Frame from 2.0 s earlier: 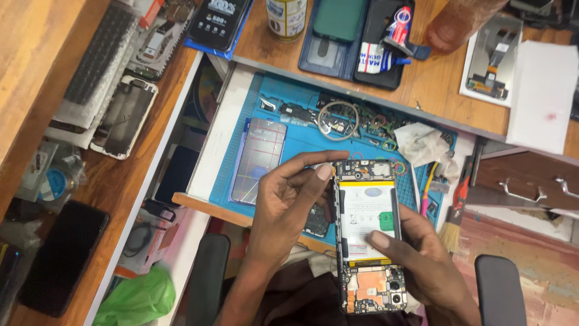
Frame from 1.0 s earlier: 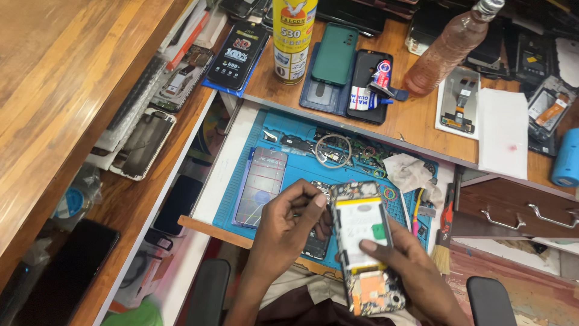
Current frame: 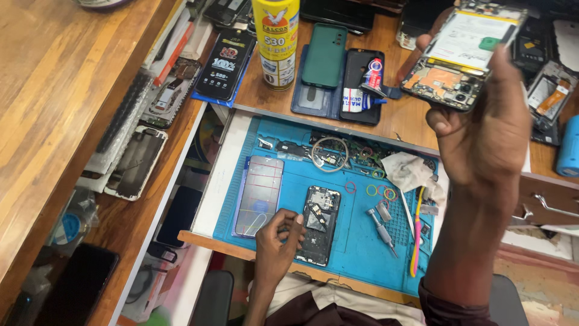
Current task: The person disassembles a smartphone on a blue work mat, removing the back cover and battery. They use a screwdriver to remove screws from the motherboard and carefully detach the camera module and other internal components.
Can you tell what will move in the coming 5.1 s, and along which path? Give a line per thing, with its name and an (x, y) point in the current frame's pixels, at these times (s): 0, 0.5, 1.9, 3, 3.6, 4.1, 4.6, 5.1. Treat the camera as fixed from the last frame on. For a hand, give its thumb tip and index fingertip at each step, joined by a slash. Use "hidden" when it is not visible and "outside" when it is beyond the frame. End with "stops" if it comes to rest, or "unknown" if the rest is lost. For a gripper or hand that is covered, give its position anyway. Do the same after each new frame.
opened smartphone with exposed battery and motherboard: (463, 54) (477, 48) (399, 145) (401, 161) (396, 164) (391, 166) (383, 172) (380, 174)
left hand: (301, 217)/(303, 223) (301, 217)/(303, 224) (383, 144)/(371, 156) (381, 163)/(377, 163) (364, 155)/(367, 150) (369, 140)/(364, 121) (355, 148)/(369, 125) (348, 144)/(356, 121)
right hand: (512, 43)/(465, 25) (536, 59)/(464, 41) (416, 130)/(392, 111) (414, 138)/(382, 124) (407, 148)/(374, 130) (401, 154)/(394, 155) (385, 157)/(387, 164) (383, 163)/(371, 144)

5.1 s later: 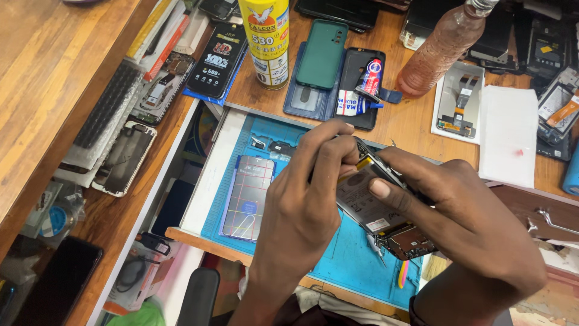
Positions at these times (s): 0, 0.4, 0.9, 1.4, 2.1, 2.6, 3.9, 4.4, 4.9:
opened smartphone with exposed battery and motherboard: (373, 199) (371, 197) (385, 197) (393, 200) (392, 198) (385, 188) (372, 176) (395, 191) (398, 201)
left hand: (341, 166)/(348, 144) (341, 161)/(344, 151) (361, 181)/(371, 163) (381, 202)/(381, 178) (368, 192)/(356, 177) (343, 177)/(329, 164) (316, 159)/(312, 146) (348, 199)/(349, 185) (345, 216)/(374, 207)
right hand: (378, 187)/(367, 165) (377, 188)/(374, 173) (403, 189)/(382, 173) (408, 188)/(388, 175) (410, 184)/(388, 167) (406, 179)/(384, 161) (382, 162)/(373, 138) (427, 173)/(413, 141) (423, 166)/(405, 143)

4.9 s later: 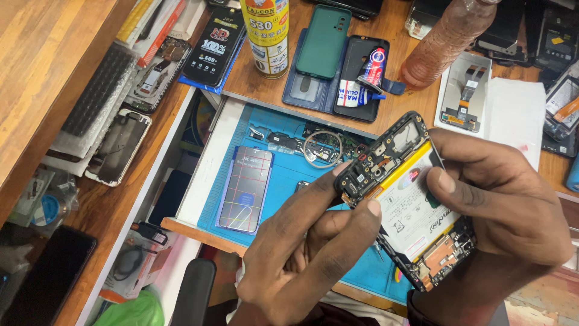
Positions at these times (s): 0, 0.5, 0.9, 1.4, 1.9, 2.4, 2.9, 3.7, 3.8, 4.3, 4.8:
opened smartphone with exposed battery and motherboard: (407, 201) (407, 199) (386, 187) (379, 182) (375, 185) (380, 184) (376, 187) (368, 189) (366, 190) (355, 193) (356, 192)
left hand: (352, 217)/(385, 209) (340, 211)/(359, 195) (348, 181)/(326, 132) (334, 168)/(333, 147) (331, 170)/(328, 140) (335, 169)/(331, 132) (331, 174)/(320, 146) (349, 161)/(341, 131) (346, 163)/(336, 133) (336, 166)/(328, 146) (333, 160)/(326, 137)
right hand: (434, 165)/(415, 140) (435, 164)/(414, 138) (419, 166)/(397, 140) (401, 161)/(373, 146) (395, 169)/(370, 153) (401, 170)/(378, 153) (388, 169)/(374, 155) (374, 177)/(363, 158) (376, 181)/(369, 166) (362, 181)/(353, 163) (356, 175)/(348, 162)

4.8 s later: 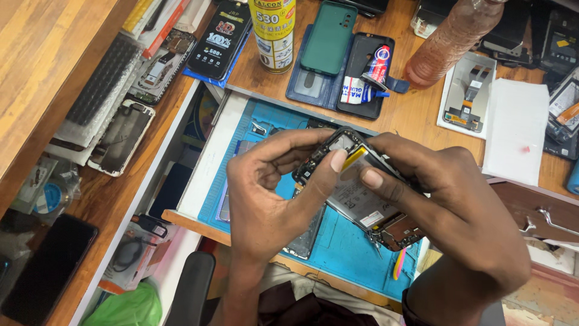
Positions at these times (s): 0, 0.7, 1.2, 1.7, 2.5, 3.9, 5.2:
opened smartphone with exposed battery and motherboard: (362, 192) (366, 197) (365, 191) (362, 192) (348, 169) (392, 190) (386, 187)
left hand: (340, 159)/(333, 134) (345, 167)/(333, 140) (341, 163)/(336, 136) (344, 155)/(339, 133) (279, 135)/(279, 117) (366, 204)/(354, 168) (357, 201)/(341, 168)
right hand: (363, 174)/(353, 160) (376, 184)/(363, 167) (372, 184)/(360, 161) (367, 187)/(357, 155) (404, 211)/(390, 117) (453, 127)/(406, 98) (425, 175)/(415, 74)

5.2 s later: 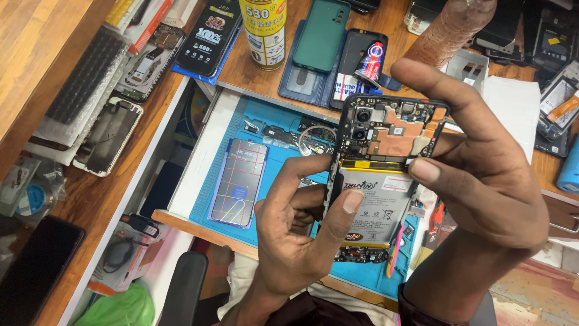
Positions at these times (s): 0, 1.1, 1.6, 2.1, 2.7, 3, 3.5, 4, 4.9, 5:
opened smartphone with exposed battery and motherboard: (380, 181) (366, 174) (354, 173) (359, 173) (342, 164) (326, 163) (246, 191) (258, 181) (299, 192) (302, 192)
left hand: (351, 196)/(336, 163) (349, 186)/(332, 159) (334, 181)/(322, 159) (336, 180)/(326, 156) (328, 176)/(309, 149) (311, 168)/(294, 142) (252, 190)/(239, 159) (290, 205)/(241, 146) (309, 203)/(297, 164) (313, 204)/(299, 161)
right hand: (418, 169)/(409, 69) (395, 151)/(385, 63) (380, 140)/(364, 67) (384, 138)/(379, 72) (360, 151)/(385, 78) (351, 142)/(357, 118) (309, 162)/(306, 129) (381, 180)/(385, 174) (316, 192)/(331, 175) (316, 192)/(330, 177)

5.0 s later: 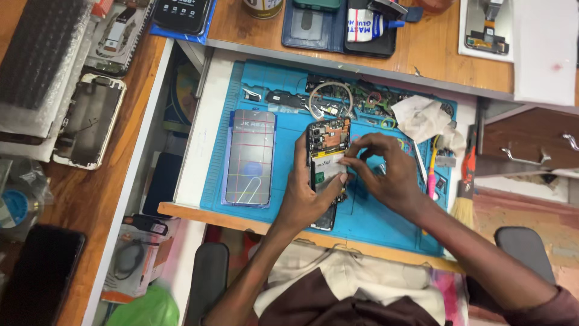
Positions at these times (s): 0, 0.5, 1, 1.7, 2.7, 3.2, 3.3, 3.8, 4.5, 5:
opened smartphone with exposed battery and motherboard: (329, 163) (340, 168) (343, 173) (340, 176) (331, 180) (337, 178) stops
left hand: (346, 174)/(321, 126) (352, 184)/(337, 131) (348, 189)/(347, 139) (346, 192)/(339, 140) (344, 187)/(332, 142) (343, 191)/(325, 143) (347, 195)/(332, 142) (352, 203)/(325, 138) (350, 204)/(331, 144) (349, 206)/(332, 144)
right hand: (345, 160)/(362, 140) (358, 167)/(373, 141) (359, 172)/(374, 127) (354, 173)/(361, 124) (352, 170)/(353, 132) (351, 167)/(358, 131) (351, 168)/(357, 136) (348, 175)/(354, 138) (349, 173)/(370, 128) (349, 174)/(373, 128)

